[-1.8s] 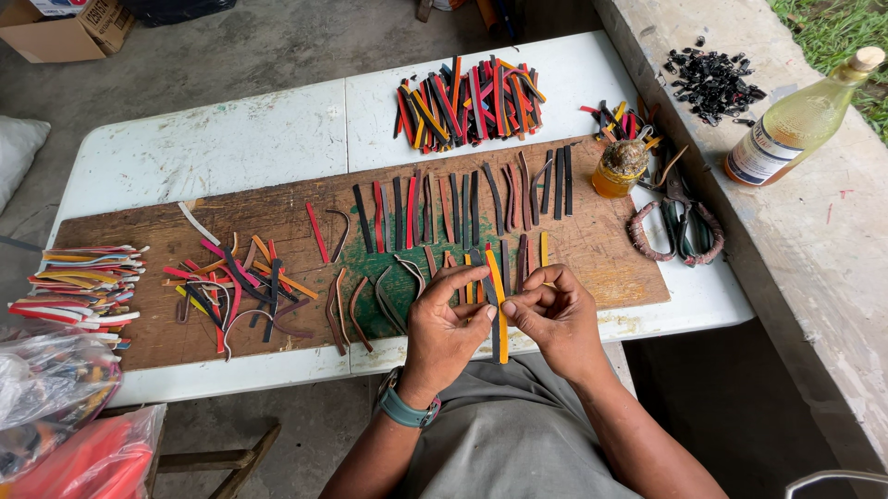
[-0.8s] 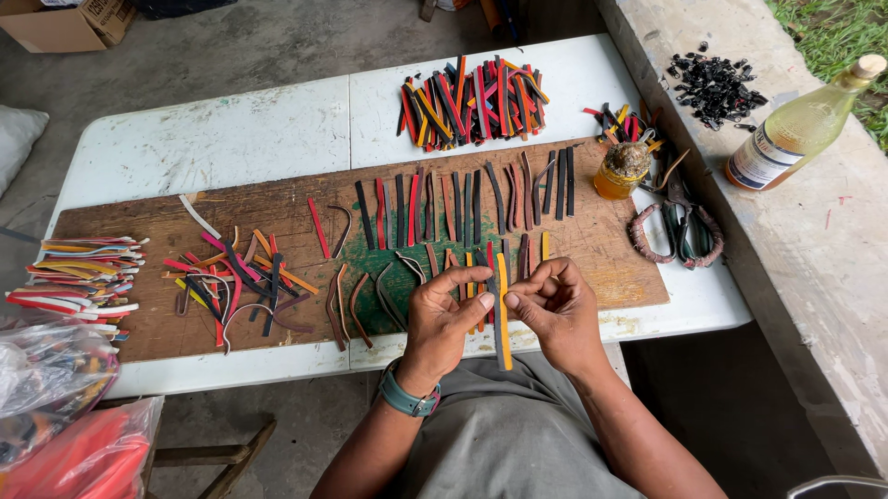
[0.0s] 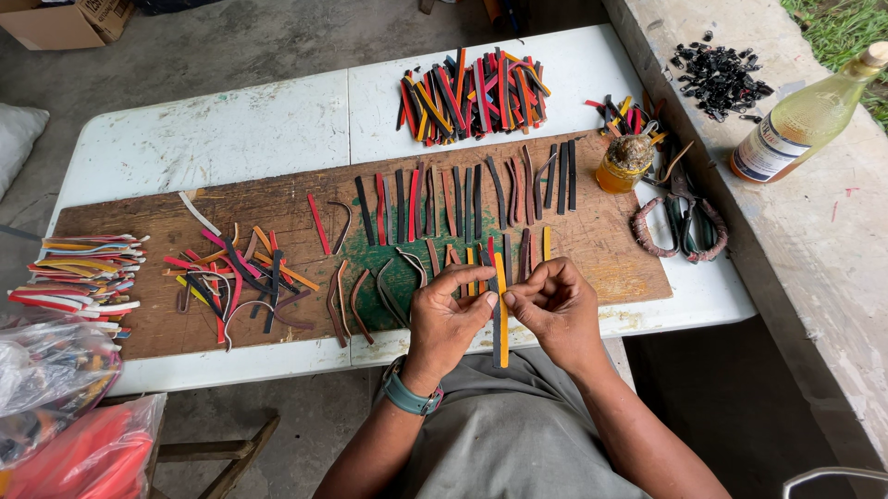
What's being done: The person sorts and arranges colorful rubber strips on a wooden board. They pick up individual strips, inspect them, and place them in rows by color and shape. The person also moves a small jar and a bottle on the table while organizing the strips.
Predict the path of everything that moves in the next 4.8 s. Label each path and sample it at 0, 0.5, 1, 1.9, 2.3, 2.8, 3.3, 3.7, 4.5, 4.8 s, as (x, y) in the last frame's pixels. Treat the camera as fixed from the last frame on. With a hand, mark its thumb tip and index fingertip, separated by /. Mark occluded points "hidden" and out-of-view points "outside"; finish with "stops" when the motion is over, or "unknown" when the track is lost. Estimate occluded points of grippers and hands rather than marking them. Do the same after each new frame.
yellow rubber strip: (502, 309) (508, 326) (504, 325) (499, 325) (499, 325) (503, 324) (493, 327) (498, 295) (451, 98) (417, 115)
black rubber strip: (495, 312) (500, 332) (496, 325) (493, 324) (493, 324) (498, 321) (484, 327) (487, 295) (444, 99) hidden
left hand: (492, 295)/(493, 271) (498, 310)/(498, 280) (493, 290)/(480, 257) (497, 287)/(487, 258) (497, 289)/(486, 258) (497, 287)/(492, 264) (481, 283)/(481, 277) (490, 290)/(484, 285) (451, 101)/(435, 91) (403, 104)/(395, 107)
right hand: (513, 295)/(534, 286) (511, 301)/(524, 269) (513, 295)/(531, 280) (516, 290)/(530, 268) (513, 292)/(528, 272) (513, 294)/(520, 280) (497, 277)/(513, 271) (522, 258)/(538, 249) (588, 223)/(597, 212) (568, 206)/(572, 200)

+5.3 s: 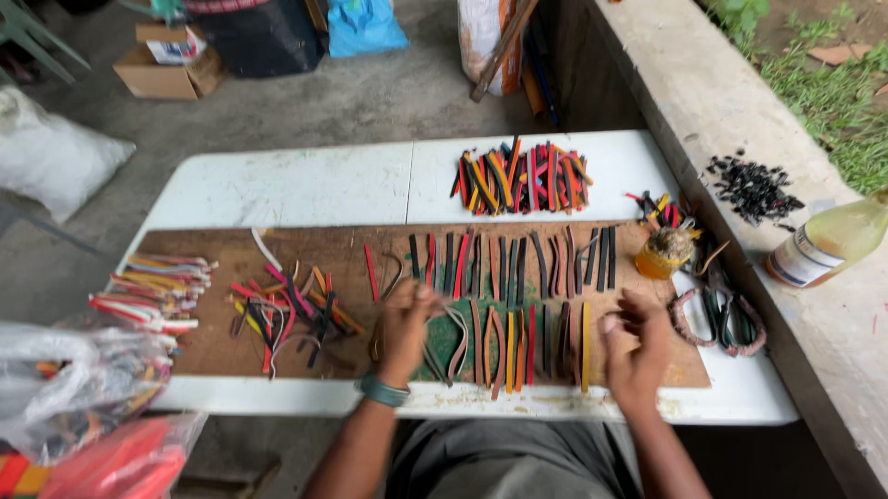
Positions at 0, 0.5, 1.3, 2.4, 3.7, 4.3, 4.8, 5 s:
yellow rubber strip: (584, 345) (584, 345) (584, 345) (584, 345) (578, 334) (602, 352) (607, 308) (586, 321)
black rubber strip: (612, 256) (612, 256) (612, 256) (579, 402) (430, 335) (432, 333) (469, 329) (519, 359)
left hand: (423, 279)/(437, 283) (636, 326)/(655, 280) outside/(677, 498) (566, 402)/(563, 391) (430, 350)/(429, 313) (433, 351)/(433, 313) (473, 362)/(478, 329) (514, 380)/(522, 346)
right hand: (599, 319)/(619, 291) (655, 353)/(679, 252) (621, 296)/(620, 280) (604, 364)/(597, 369) (593, 323)/(574, 312) (629, 338)/(624, 332) (608, 334)/(601, 318) (583, 349)/(577, 324)

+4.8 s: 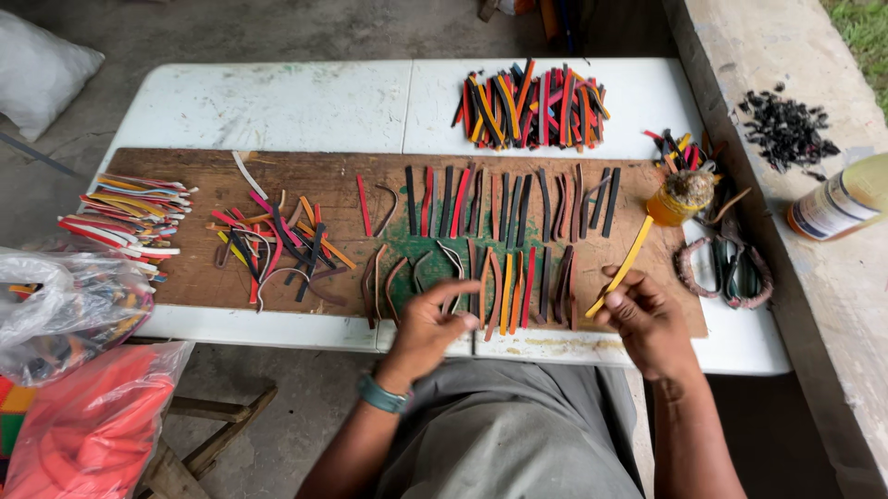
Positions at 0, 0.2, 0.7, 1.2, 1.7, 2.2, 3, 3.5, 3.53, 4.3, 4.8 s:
yellow rubber strip: (622, 268) (597, 281) (557, 299) (556, 296) (558, 294) (558, 290) (548, 290) (545, 296) (545, 295) (565, 289) (579, 284)
black rubber strip: (470, 284) (521, 318) (539, 298) (543, 295) (540, 293) (537, 289) (536, 290) (537, 286) (535, 285) (564, 281) (489, 290)
left hand: (473, 319)/(480, 285) (516, 340)/(526, 304) (535, 326)/(546, 278) (538, 331)/(551, 277) (537, 335)/(547, 274) (535, 332)/(541, 270) (534, 326)/(540, 273) (532, 326)/(534, 268) (531, 328)/(533, 269) (561, 332)/(569, 272) (477, 275)/(482, 264)
right hand: (619, 295)/(613, 277) (590, 309)/(585, 283) (556, 341)/(558, 290) (554, 343)/(556, 287) (553, 345)/(558, 285) (552, 343)/(559, 283) (547, 348)/(554, 288) (552, 341)/(558, 283) (552, 340)/(559, 283) (563, 336)/(548, 293) (581, 335)/(568, 298)

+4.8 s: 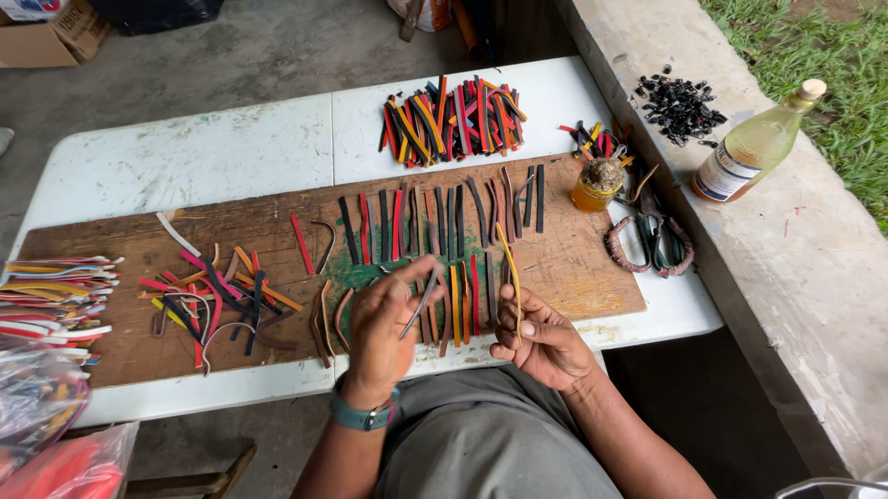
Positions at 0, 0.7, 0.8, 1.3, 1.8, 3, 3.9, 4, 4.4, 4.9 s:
yellow rubber strip: (513, 280) (510, 297) (500, 298) (516, 272) (501, 279) (497, 281) (501, 265) (502, 265) (498, 268) (517, 276)
black rubber strip: (422, 301) (453, 296) (447, 328) (479, 278) (485, 281) (482, 278) (489, 267) (489, 267) (493, 272) (499, 275)
left hand: (410, 288)/(413, 277) (454, 296)/(445, 252) (445, 331)/(445, 294) (482, 318)/(487, 290) (482, 316)/(491, 260) (491, 322)/(485, 255) (494, 300)/(490, 244) (493, 299)/(487, 243) (493, 302)/(493, 245) (499, 294)/(501, 252)
right hand: (525, 329)/(507, 295) (513, 347)/(495, 327) (514, 348)/(494, 329) (519, 316)/(512, 296) (504, 331)/(498, 286) (505, 332)/(503, 284) (511, 307)/(508, 291) (511, 307)/(509, 291) (508, 311)/(506, 297) (520, 297)/(516, 289)

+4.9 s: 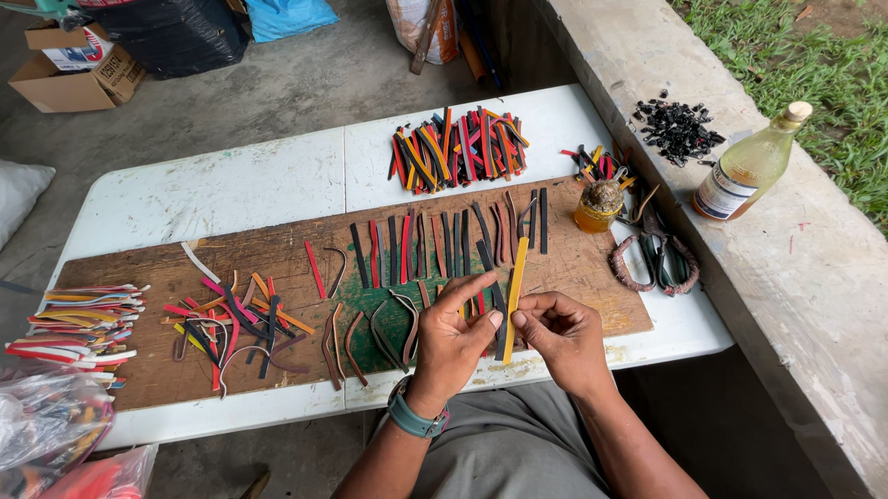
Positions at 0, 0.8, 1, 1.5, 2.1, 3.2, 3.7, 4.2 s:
yellow rubber strip: (515, 298) (513, 311) (509, 316) (507, 319) (506, 332) (507, 349) (506, 359) (503, 359)
black rubber strip: (495, 297) (502, 311) (500, 316) (498, 317) (499, 332) (501, 348) (500, 357) (496, 357)
left hand: (496, 315)/(497, 275) (501, 323)/(508, 286) (499, 314)/(506, 290) (499, 313)/(500, 288) (498, 315)/(488, 279) (498, 320)/(486, 285) stops

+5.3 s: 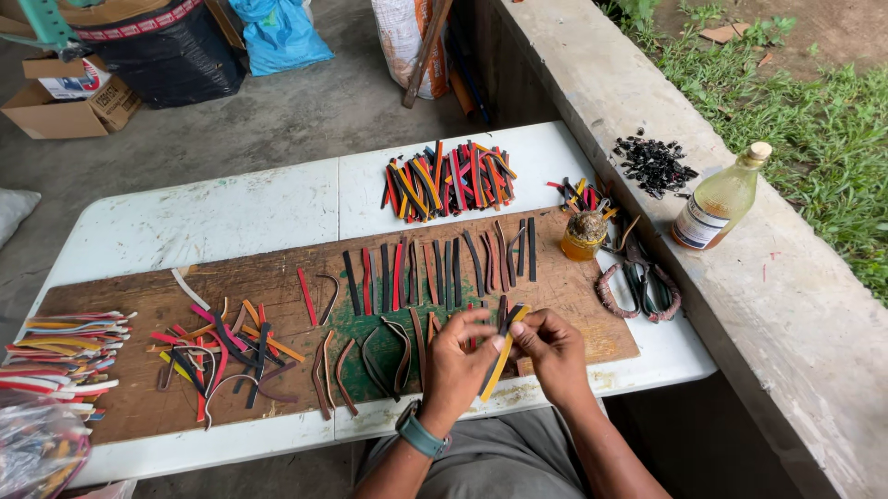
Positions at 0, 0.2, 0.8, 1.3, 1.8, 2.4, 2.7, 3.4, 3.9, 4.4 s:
yellow rubber strip: (505, 352) (512, 321) (445, 165) (439, 170) stops
black rubber strip: (498, 348) (505, 318) (440, 165) (433, 170) stops
black rubber strip: (531, 249) (531, 249) (531, 249) (531, 249) (461, 300) (378, 339) (376, 347) (390, 348) (449, 354) (471, 316)
reddish-brown rubber strip: hidden hidden (517, 325) (517, 325) (517, 325) (517, 325) (517, 325) (524, 352) (539, 323) (501, 313)
dark brown rubber strip: hidden hidden (508, 323) (508, 323) (508, 323) (508, 323) (508, 323) (498, 337) (520, 353) hidden
left hand: (503, 336)/(494, 318) (502, 348)/(490, 323) (438, 169)/(422, 170) (386, 281)/(384, 272) (474, 324)/(480, 317) (388, 353)/(384, 345) (383, 361)/(367, 335) (397, 365)/(381, 338) (459, 368)/(462, 357) (488, 328)/(484, 318)
right hand: (512, 326)/(514, 331) (522, 316)/(521, 310) (566, 304)/(570, 291) (572, 242)/(575, 246) (497, 356)/(498, 343) (546, 312)/(540, 306) (527, 334)/(515, 322) (532, 344)/(531, 342) (543, 329)/(537, 320) (506, 334)/(501, 325)

